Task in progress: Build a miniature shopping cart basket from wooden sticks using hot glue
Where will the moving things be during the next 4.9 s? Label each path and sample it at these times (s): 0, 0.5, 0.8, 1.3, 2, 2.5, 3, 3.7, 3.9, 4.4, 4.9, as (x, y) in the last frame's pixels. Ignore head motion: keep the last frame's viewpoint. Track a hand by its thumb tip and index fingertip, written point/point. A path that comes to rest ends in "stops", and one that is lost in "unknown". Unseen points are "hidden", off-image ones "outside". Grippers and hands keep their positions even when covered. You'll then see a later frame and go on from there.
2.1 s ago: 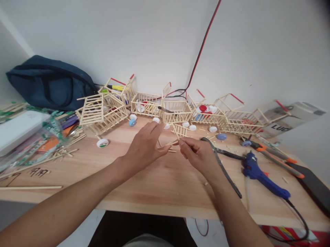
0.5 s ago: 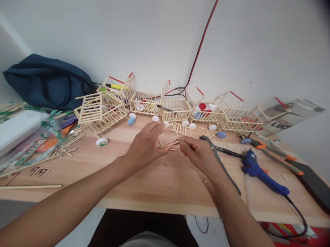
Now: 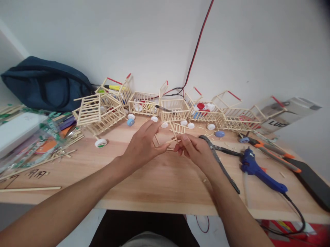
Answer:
blue hot glue gun: (254, 167) (254, 167) (254, 167) (255, 165) (223, 156) (220, 151) (220, 151) (221, 151) (221, 151) (223, 150) (228, 145)
left hand: (166, 142)/(165, 130) (166, 141)/(163, 130) (166, 141)/(166, 128) (167, 140)/(167, 128) (166, 141)/(166, 124) (167, 141)/(166, 123) (166, 141)/(166, 123) (166, 141)/(166, 123) (166, 141)/(165, 123) (166, 141)/(166, 123) (167, 143)/(167, 125)
right hand: (182, 136)/(174, 143) (182, 135)/(175, 141) (224, 135)/(215, 136) (265, 177)/(260, 165) (221, 168)/(208, 170) (218, 162)/(208, 169) (218, 162)/(212, 172) (218, 161)/(218, 175) (217, 162)/(218, 176) (219, 161)/(217, 174) (224, 158)/(219, 168)

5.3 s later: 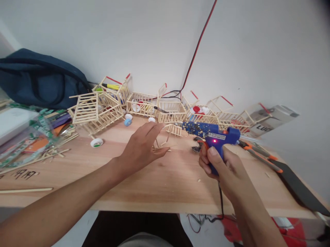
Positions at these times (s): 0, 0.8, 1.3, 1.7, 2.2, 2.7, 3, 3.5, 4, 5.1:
blue hot glue gun: (213, 136) (213, 135) (219, 133) (224, 146) (219, 151) (219, 150) (235, 154) (210, 163) (261, 172) (256, 177)
ladder-like wooden stick frame: (162, 137) (162, 137) (161, 137) (159, 135) (159, 135) (159, 135) (158, 135) (154, 133) (153, 134) (157, 137)
left hand: (165, 145)/(167, 126) (166, 145)/(167, 126) (165, 144)/(167, 126) (165, 142)/(164, 125) (164, 142)/(164, 125) (164, 141)/(164, 123) (163, 142)/(163, 124) (163, 138)/(162, 120) (164, 136)/(164, 117) (168, 143)/(166, 121)
right hand: (208, 148)/(207, 160) (209, 148)/(211, 161) (213, 145)/(209, 157) (219, 159)/(214, 170) (216, 163)/(215, 178) (215, 161)/(216, 176) (225, 166)/(210, 168) (213, 174)/(208, 160) (262, 180)/(263, 171) (169, 133)/(158, 133)

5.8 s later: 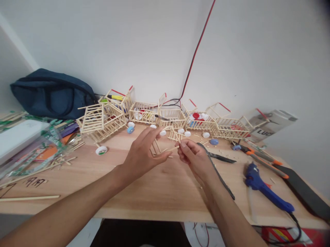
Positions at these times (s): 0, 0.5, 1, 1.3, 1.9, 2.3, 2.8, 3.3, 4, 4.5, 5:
right hand: (181, 142)/(177, 147) (186, 144)/(182, 149) (185, 145)/(182, 151) (183, 147)/(180, 152) (182, 149)/(178, 155) (180, 149)/(177, 155) (179, 150)/(177, 156) (178, 150)/(178, 159) (178, 150)/(177, 159) (177, 150)/(176, 158) (176, 149)/(174, 155)

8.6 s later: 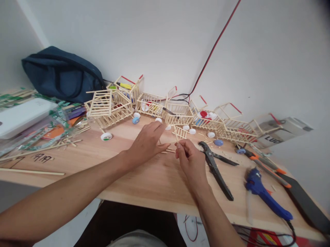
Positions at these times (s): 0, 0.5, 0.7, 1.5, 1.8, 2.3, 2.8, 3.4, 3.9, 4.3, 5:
left hand: (168, 143)/(169, 130) (168, 143)/(169, 130) (167, 143)/(169, 130) (167, 144)/(170, 130) (168, 144)/(170, 130) (168, 145)/(169, 132) (167, 145)/(169, 130) (167, 144)/(169, 132) (167, 144)/(168, 133) stops
right hand: (178, 146)/(176, 149) (178, 147)/(177, 153) (178, 147)/(177, 153) (178, 148)/(177, 154) stops

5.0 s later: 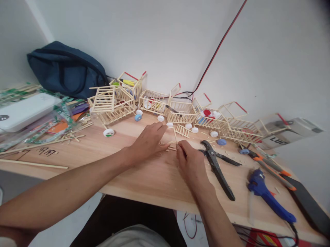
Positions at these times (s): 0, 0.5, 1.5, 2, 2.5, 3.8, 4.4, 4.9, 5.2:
ladder-like wooden stick frame: (167, 134) (167, 135) (167, 135) (167, 134) (167, 135) (158, 112) (162, 116) stops
left hand: (169, 143)/(169, 133) (168, 142)/(169, 134) (168, 143)/(168, 132) (168, 143)/(168, 134) (168, 143)/(167, 134) (160, 122)/(159, 109) (163, 124)/(164, 110) (163, 125)/(163, 110) (164, 125)/(164, 107)
right hand: (179, 147)/(178, 154) (179, 147)/(178, 154) (178, 148)/(178, 154) (178, 148)/(178, 154) (178, 148)/(177, 153) (172, 125)/(171, 131) (176, 128)/(175, 135) stops

